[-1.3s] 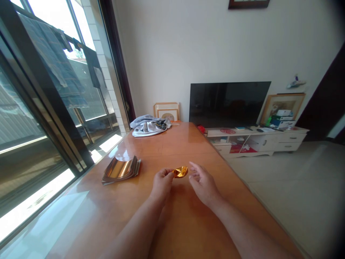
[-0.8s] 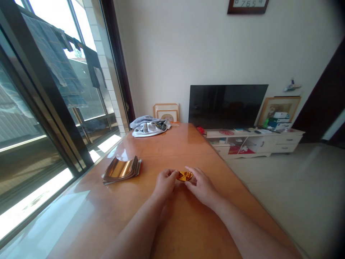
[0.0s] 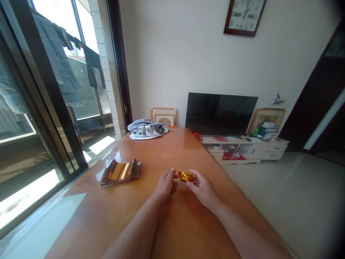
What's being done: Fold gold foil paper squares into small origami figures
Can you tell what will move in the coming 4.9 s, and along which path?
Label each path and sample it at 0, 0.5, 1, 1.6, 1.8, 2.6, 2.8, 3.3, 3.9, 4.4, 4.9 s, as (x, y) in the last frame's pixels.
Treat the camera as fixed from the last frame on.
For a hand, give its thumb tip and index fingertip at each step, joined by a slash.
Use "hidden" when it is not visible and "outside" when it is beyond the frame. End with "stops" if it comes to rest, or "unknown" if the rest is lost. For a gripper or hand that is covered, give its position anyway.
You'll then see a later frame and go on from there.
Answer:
gold foil origami ingot: (186, 176) (193, 167) (200, 156) (196, 149) (196, 148) (176, 170) (175, 171) (178, 173) stops
left hand: (174, 168)/(177, 173) (174, 168)/(176, 175) (177, 172)/(177, 180) (181, 174)/(180, 181) (182, 174)/(180, 180) (174, 171)/(171, 170) (174, 171)/(170, 170) (173, 176)/(174, 174) (174, 177)/(175, 176) (179, 177)/(178, 170) (178, 177)/(177, 172)
right hand: (188, 183)/(188, 171) (196, 174)/(196, 164) (201, 160)/(202, 152) (198, 153)/(197, 148) (197, 151)/(196, 148) (182, 176)/(180, 163) (183, 173)/(183, 172) (184, 174)/(186, 180) stops

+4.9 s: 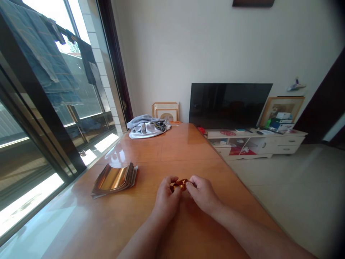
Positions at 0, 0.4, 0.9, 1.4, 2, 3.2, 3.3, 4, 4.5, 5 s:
left hand: (180, 188)/(178, 181) (176, 187)/(175, 186) (176, 187)/(176, 184) (181, 184)/(177, 178) (182, 180)/(181, 186) (180, 185)/(181, 182) (180, 185)/(181, 183) (181, 182)/(179, 185) (180, 182)/(177, 186) (175, 182)/(172, 186)
right hand: (188, 183)/(191, 190) (190, 182)/(193, 190) (189, 183)/(192, 191) (190, 182)/(189, 184) (188, 186)/(187, 189) (190, 181)/(189, 185) (191, 180)/(190, 185) (190, 179)/(190, 184) (190, 179)/(189, 184) (191, 180)/(187, 184)

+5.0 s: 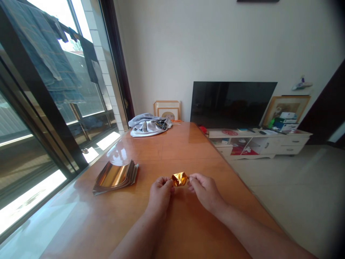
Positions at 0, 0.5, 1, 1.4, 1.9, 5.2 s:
gold foil origami ingot: (180, 179) (180, 180) (182, 182) (186, 186) (190, 186) (195, 148)
left hand: (175, 181)/(172, 185) (174, 181)/(173, 182) (176, 180)/(176, 180) (175, 178)/(177, 183) (186, 191)/(188, 187) (178, 183)/(181, 184)
right hand: (191, 179)/(187, 182) (190, 177)/(193, 185) (191, 177)/(195, 187) (194, 175)/(196, 181) (194, 180)/(186, 172) (199, 149)/(201, 147)

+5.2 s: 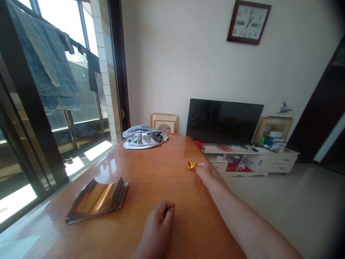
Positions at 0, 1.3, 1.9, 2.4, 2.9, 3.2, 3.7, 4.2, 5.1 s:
gold foil square with white back: (98, 197) (98, 197) (98, 197) (102, 191) (101, 191) (102, 189) (109, 186) (170, 191) (183, 199)
left hand: (173, 209)/(176, 211) (165, 207)/(167, 206) (112, 191)/(112, 186) (110, 197)/(106, 202) (106, 199)/(109, 203) (106, 200)/(109, 200) (111, 192)/(112, 192) (175, 215)/(176, 215) (181, 213)/(182, 205)
right hand: (196, 166)/(198, 164) (199, 192)/(198, 197) (198, 215)/(199, 227) (198, 216)/(202, 229) (198, 216)/(203, 231) (198, 217)/(202, 231) (200, 217)/(203, 232) (197, 222)/(188, 219) (203, 218)/(194, 209)

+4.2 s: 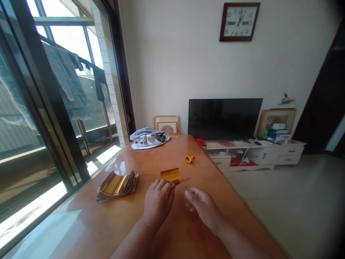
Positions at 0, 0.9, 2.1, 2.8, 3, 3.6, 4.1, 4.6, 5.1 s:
gold foil square with white back: (171, 177) (183, 182) (177, 204) (176, 199) (176, 194) stops
left hand: (173, 189)/(175, 190) (177, 187)/(180, 184) (172, 192)/(169, 179) (173, 211)/(178, 211) (176, 207)/(178, 204) (174, 204)/(177, 194) stops
right hand: (188, 191)/(184, 193) (194, 191)/(188, 186) (186, 220)/(183, 220) (188, 220)/(180, 212) (188, 216)/(178, 204) (193, 164)/(191, 154) (189, 157)/(188, 155) (188, 153)/(182, 157) (188, 154)/(183, 159)

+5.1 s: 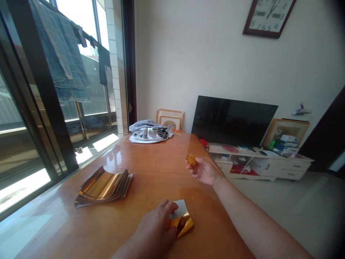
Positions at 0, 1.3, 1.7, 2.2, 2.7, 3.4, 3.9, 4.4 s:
gold foil origami ingot: (191, 160) (196, 164) (196, 164) (197, 165) stops
gold foil square with white back: (179, 217) (180, 217) (178, 219) (179, 220) (179, 220) (189, 227) (187, 230) (187, 224)
left hand: (175, 227)/(178, 213) (174, 228)/(179, 215) (176, 233)/(175, 235) (176, 239)/(179, 240) (176, 247)/(174, 244) (180, 255)/(179, 248) outside/(173, 254) (178, 244)/(173, 253)
right hand: (196, 159)/(188, 163) (201, 167)/(203, 159) (205, 173)/(206, 169) unknown

